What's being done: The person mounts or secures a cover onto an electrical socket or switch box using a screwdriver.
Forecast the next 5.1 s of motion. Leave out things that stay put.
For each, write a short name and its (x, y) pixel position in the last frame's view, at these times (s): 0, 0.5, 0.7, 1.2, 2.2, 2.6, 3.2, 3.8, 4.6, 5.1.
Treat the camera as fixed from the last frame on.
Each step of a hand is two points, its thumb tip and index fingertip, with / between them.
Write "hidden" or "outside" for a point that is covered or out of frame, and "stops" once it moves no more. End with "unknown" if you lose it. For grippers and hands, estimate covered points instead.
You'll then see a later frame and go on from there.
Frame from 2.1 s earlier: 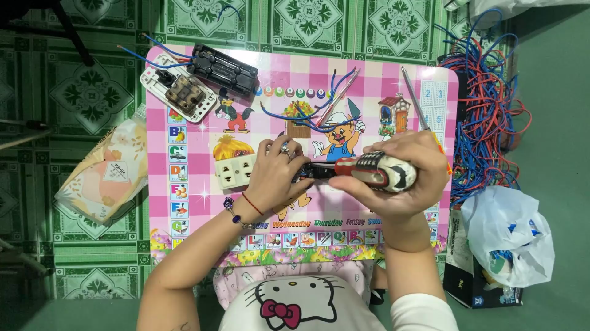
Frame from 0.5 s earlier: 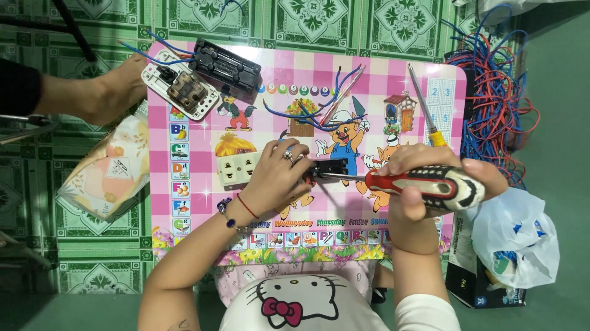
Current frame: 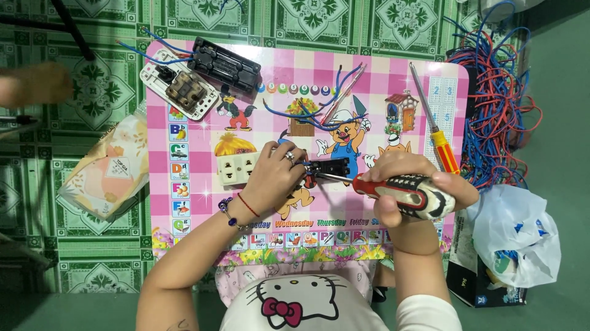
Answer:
stars-and-stripes handled screwdriver: (392, 191) (388, 195) (384, 201) (386, 204) (385, 202) (383, 196) (381, 180) (383, 186) (385, 189) (390, 189)
left hand: (304, 172)/(299, 169) (304, 172)/(299, 169) (301, 174)/(299, 170) (303, 174)/(303, 168) (314, 178)/(311, 158) (309, 178)/(302, 162) (302, 178)/(306, 168) (303, 174)/(304, 171) stops
right hand: (383, 197)/(436, 184) (379, 202)/(434, 190) (373, 196)/(428, 212) (380, 211)/(437, 218) (403, 236)/(434, 208) (389, 228)/(428, 204) (366, 196)/(425, 188) (420, 219)/(429, 193) (420, 227)/(441, 200) (405, 223)/(450, 197)

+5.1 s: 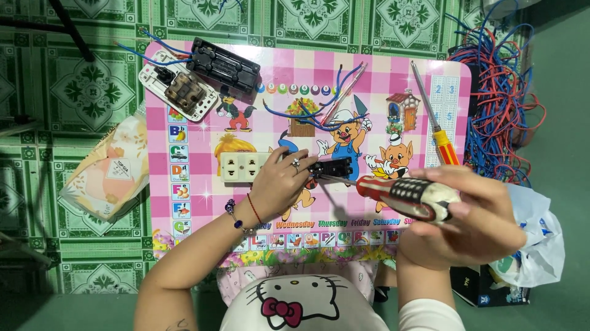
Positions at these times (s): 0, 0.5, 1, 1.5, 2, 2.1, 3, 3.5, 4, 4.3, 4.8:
stars-and-stripes handled screwdriver: (396, 195) (397, 204) (392, 204) (389, 207) (395, 200) (397, 199) (394, 203) (389, 205) (388, 200) (389, 202) (392, 197)
right hand: (412, 230)/(460, 205) (408, 256)/(457, 222) (403, 247)/(436, 231) (404, 250)/(441, 226) (414, 237)/(474, 232) (404, 242)/(439, 220) (396, 239)/(446, 210) (381, 236)/(436, 224) (379, 226)/(441, 210) (405, 240)/(444, 216) (388, 232)/(459, 208)

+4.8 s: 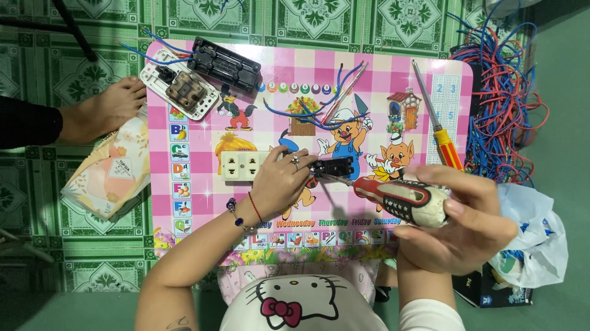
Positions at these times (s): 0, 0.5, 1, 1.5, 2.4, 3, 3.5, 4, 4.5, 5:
stars-and-stripes handled screwdriver: (393, 197) (391, 200) (388, 201) (495, 241) (369, 189) (369, 188) (369, 189) (371, 188) (380, 189) (449, 214)
small black electrical switch base: (333, 167) (332, 169) (332, 170) (330, 172) (325, 171) (324, 174) (323, 175) (324, 176) (331, 176) (335, 168)
left hand: (310, 174)/(307, 172) (317, 176)/(319, 158) (315, 176)/(319, 158) (315, 186)/(321, 156) (309, 173)/(304, 171) (311, 175)/(306, 172) (306, 178)/(300, 174) (307, 167)/(302, 164) (314, 180)/(317, 160) (320, 176)/(320, 155)
right hand: (388, 232)/(460, 207) (397, 233)/(446, 210) (376, 226)/(437, 208) (571, 305)/(563, 226) (338, 181)/(333, 168) (334, 181)/(332, 171) (335, 183)/(333, 175) (335, 183)/(332, 176) (344, 184)/(348, 174) (496, 226)/(535, 232)

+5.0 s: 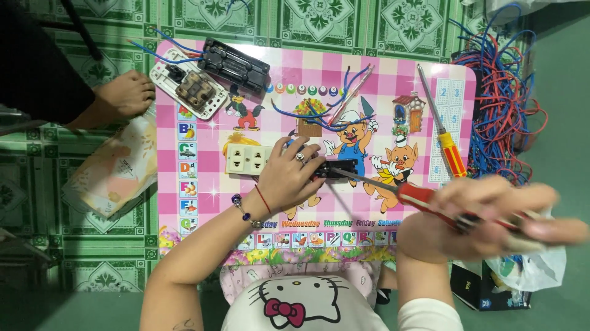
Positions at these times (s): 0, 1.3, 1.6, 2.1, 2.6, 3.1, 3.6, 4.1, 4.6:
stars-and-stripes handled screwdriver: (452, 210) (397, 182) (397, 188) (395, 192) (398, 190) (402, 196) (402, 200) (402, 191) (400, 190)
right hand: (497, 220)/(533, 225) (392, 206)/(419, 201) (388, 192)/(421, 199) (388, 207)/(422, 200) (380, 202)/(419, 191) (397, 233)/(429, 214) (402, 228)/(436, 220) (398, 205)/(434, 210) (394, 212)/(431, 198)

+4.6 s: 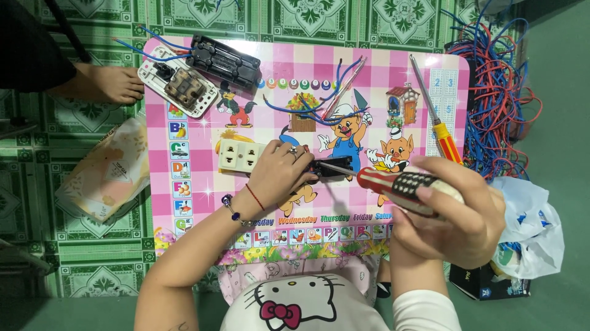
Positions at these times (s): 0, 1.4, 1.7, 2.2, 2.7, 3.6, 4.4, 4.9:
left hand: (316, 175)/(309, 158) (302, 164)/(302, 155) (305, 163)/(300, 159) (305, 160)/(302, 158) stops
right hand: (389, 208)/(425, 192) (389, 185)/(419, 185) (391, 185)/(420, 188) (387, 185)/(418, 185) (381, 200)/(413, 202) (385, 200)/(409, 201) stops

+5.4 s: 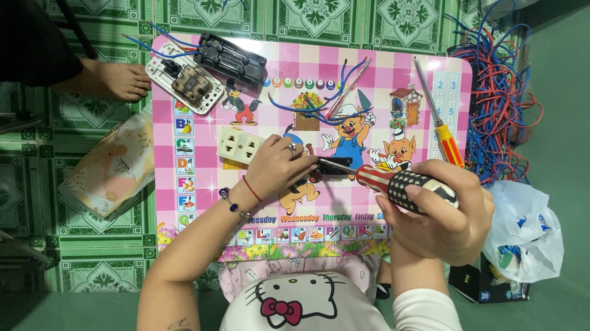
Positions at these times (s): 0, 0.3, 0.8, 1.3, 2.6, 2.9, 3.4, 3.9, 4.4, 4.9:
stars-and-stripes handled screwdriver: (393, 185) (393, 185) (393, 185) (393, 185) (402, 195) (390, 187) (384, 192) (391, 186) (395, 182) (425, 201)
left hand: (313, 163)/(312, 156) (314, 163)/(309, 158) (316, 163)/(311, 157) (315, 162)/(305, 160) (316, 172)/(312, 151) (314, 172)/(312, 151) (308, 168)/(306, 151) (307, 168)/(301, 160) (307, 168)/(301, 159) (302, 168)/(294, 159)
right hand: (380, 190)/(417, 193) (381, 189)/(416, 192) (381, 190)/(416, 193) (384, 189)/(417, 191) (399, 213)/(448, 197) (377, 212)/(412, 196) (382, 210)/(394, 205) (380, 195)/(412, 187) (382, 179)/(416, 188) (426, 201)/(485, 209)

